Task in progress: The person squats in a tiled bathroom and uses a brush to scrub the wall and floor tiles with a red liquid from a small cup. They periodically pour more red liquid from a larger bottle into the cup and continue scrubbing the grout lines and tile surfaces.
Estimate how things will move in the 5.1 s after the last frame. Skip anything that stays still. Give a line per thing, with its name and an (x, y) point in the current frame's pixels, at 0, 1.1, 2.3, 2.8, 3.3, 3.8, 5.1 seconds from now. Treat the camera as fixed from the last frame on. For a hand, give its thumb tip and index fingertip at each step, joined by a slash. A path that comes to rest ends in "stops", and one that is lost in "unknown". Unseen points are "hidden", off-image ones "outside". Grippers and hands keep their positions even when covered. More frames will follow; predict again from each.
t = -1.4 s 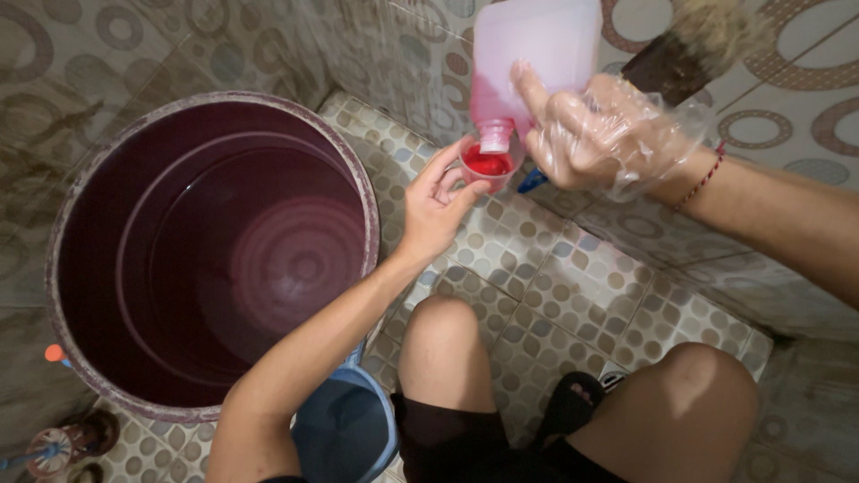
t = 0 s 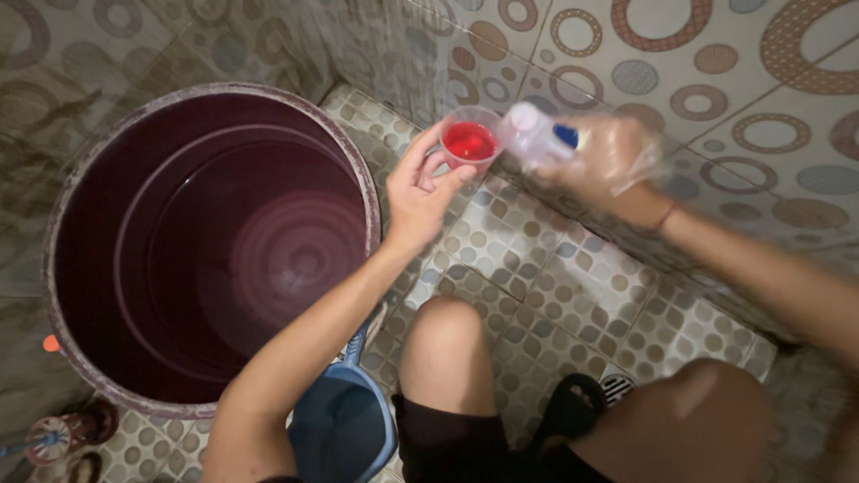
small clear plastic cup: (470, 141) (467, 142) (472, 141) (491, 106) outside outside hidden
translucent plastic cleaner bottle: (540, 140) (456, 230) (464, 213) (464, 213) (464, 213) hidden hidden
paintbrush with blue-tipped handle: (572, 140) (467, 228) (526, 183) (569, 138) (680, 31) hidden hidden
left hand: (469, 172)/(446, 119) (466, 172)/(444, 120) (466, 170)/(450, 119) (487, 138)/(468, 81) (577, 36)/outside outside unknown
right hand: (529, 169)/(537, 131) (449, 234)/(460, 228) (525, 170)/(521, 172) (577, 137)/(570, 132) (709, 28)/(687, 20) unknown

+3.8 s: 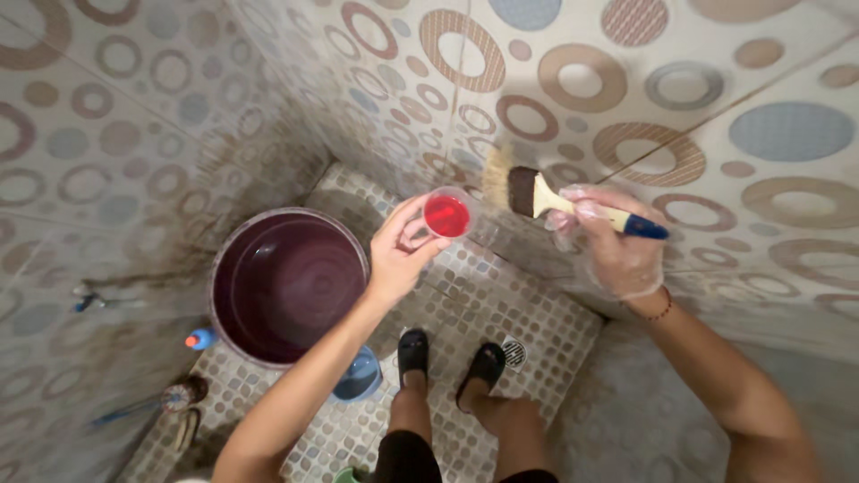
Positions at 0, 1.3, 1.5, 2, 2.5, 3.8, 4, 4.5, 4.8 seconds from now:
small clear plastic cup: (447, 215) (456, 199) (457, 197) (411, 139) outside outside outside outside outside
paintbrush with blue-tipped handle: (553, 200) (521, 162) (516, 156) (448, 80) outside outside outside outside outside
left hand: (445, 244)/(427, 196) (484, 234)/(444, 182) (483, 226)/(444, 175) (437, 170)/(398, 115) (380, 35)/outside outside outside outside outside
right hand: (583, 209)/(570, 200) (540, 135)/(521, 148) (533, 127)/(515, 140) (457, 50)/(452, 67) outside outside outside outside outside

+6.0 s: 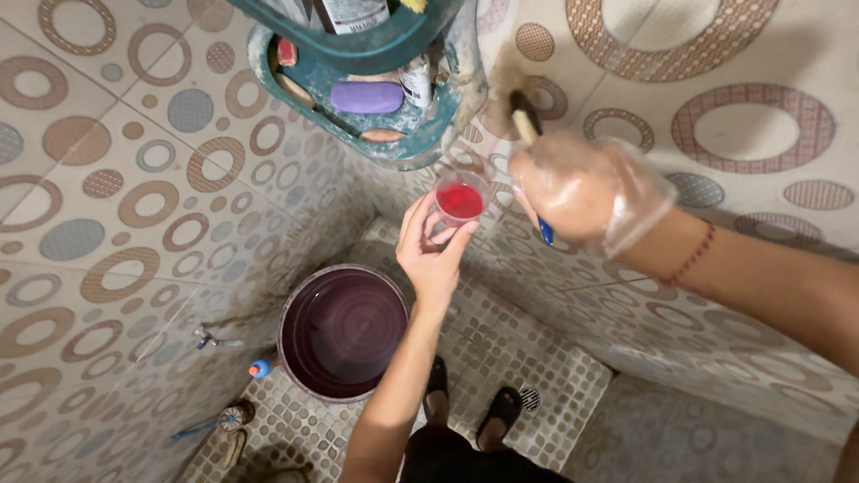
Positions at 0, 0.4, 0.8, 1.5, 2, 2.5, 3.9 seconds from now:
paintbrush with blue-tipped handle: (526, 129) (558, 118) (505, 151) (507, 149) (523, 122) (551, 134) (532, 175)
right hand: (521, 195)/(530, 193) (536, 178)/(550, 169) (512, 193)/(514, 184) (508, 191)/(518, 184) (523, 177)/(532, 165) (543, 178)/(548, 165) (526, 204)/(536, 206)

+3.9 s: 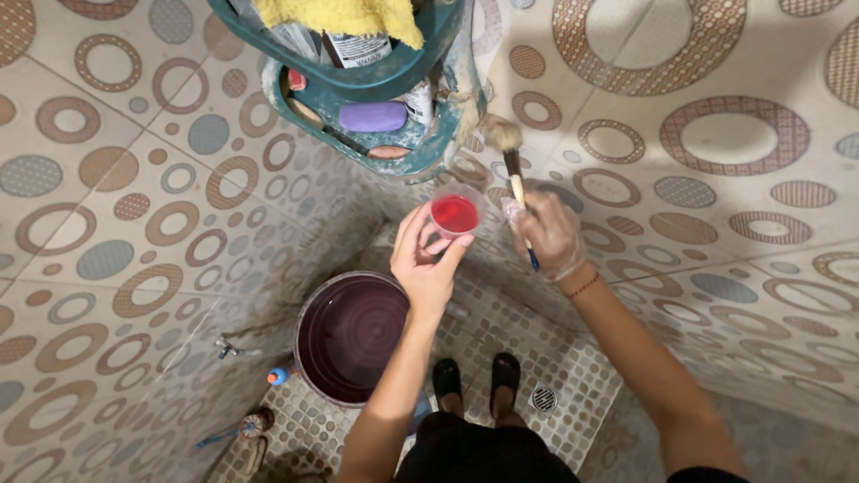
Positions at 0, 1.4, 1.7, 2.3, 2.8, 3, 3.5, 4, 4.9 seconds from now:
small clear plastic cup: (455, 212) (463, 216) (454, 219) (433, 230) (439, 226) (438, 226) (442, 223) (472, 226) (514, 243)
paintbrush with blue-tipped handle: (517, 188) (527, 190) (536, 148) (483, 189) (484, 138) (492, 174) (504, 135) (606, 185) (581, 247)
left hand: (466, 237)/(429, 202) (477, 240)/(436, 209) (471, 243)/(428, 213) (450, 252)/(407, 226) (456, 250)/(413, 222) (454, 249)/(411, 222) (459, 247)/(417, 218) (485, 250)/(448, 217) (527, 265)/(505, 227)
right hand: (512, 216)/(521, 218) (525, 221)/(528, 215) (529, 183)/(537, 182) (481, 216)/(481, 212) (481, 172)/(484, 173) (484, 202)/(490, 205) (509, 167)/(502, 144) (598, 213)/(599, 194) (590, 250)/(586, 246)

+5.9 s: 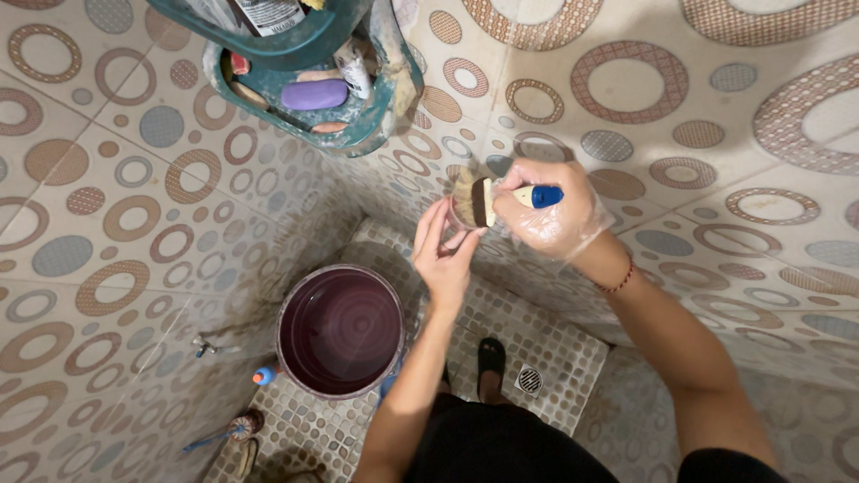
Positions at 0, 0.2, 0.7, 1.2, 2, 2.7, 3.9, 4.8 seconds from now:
small clear plastic cup: (463, 212) (461, 208) (463, 204) (466, 172) (446, 201) stops
paintbrush with blue-tipped handle: (499, 201) (505, 196) (500, 207) (513, 116) (562, 112) (552, 100) (511, 184) (624, 171)
left hand: (479, 230)/(450, 200) (478, 226)/(446, 196) (482, 224)/(451, 191) (478, 198)/(443, 168) (458, 226)/(423, 192) stops
right hand: (497, 199)/(502, 203) (504, 200)/(505, 197) (499, 214)/(502, 206) (526, 151)/(529, 145) (545, 153)/(553, 175) (528, 150)/(536, 155) (516, 207)/(523, 204) (610, 203)/(622, 201)

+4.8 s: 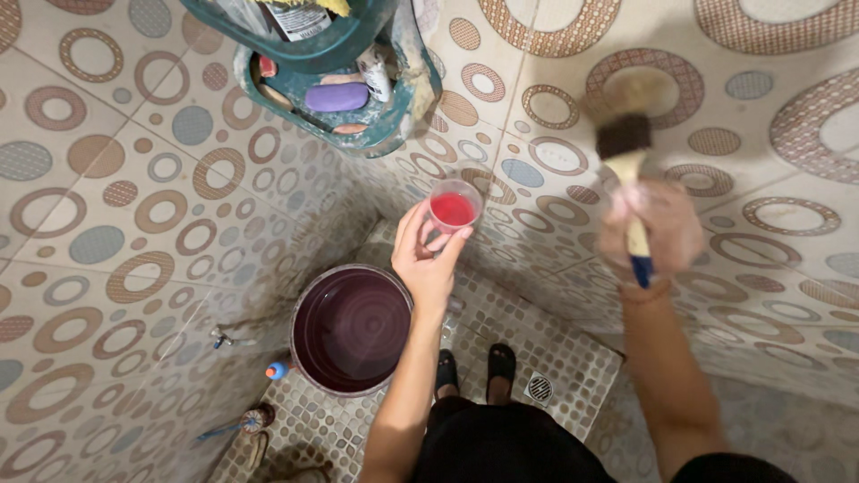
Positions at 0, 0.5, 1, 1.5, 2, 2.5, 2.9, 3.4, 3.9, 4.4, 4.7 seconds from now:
small clear plastic cup: (454, 207) (461, 207) (477, 207) (491, 210) (496, 218) (491, 205) (494, 194) (484, 201) (485, 205) stops
paintbrush with blue-tipped handle: (628, 172) (577, 193) (558, 187) (609, 229) (546, 219) (538, 203) (564, 171) (603, 186) (564, 170) (606, 183) (564, 199)
left hand: (466, 231)/(431, 198) (472, 230)/(438, 198) (486, 233)/(453, 198) (497, 235)/(470, 197) (506, 236)/(482, 199) (502, 227)/(474, 190) (501, 217)/(472, 181) (492, 226)/(462, 191) (494, 229)/(465, 195) stops
right hand: (614, 203)/(625, 201) (561, 209)/(570, 206) (559, 209)/(571, 213) (612, 243)/(625, 243) (555, 237)/(554, 224) (547, 218)/(549, 206) (566, 190)/(568, 181) (589, 208)/(587, 204) (559, 197)/(570, 193) (596, 203)/(599, 201) (559, 220)/(566, 218)

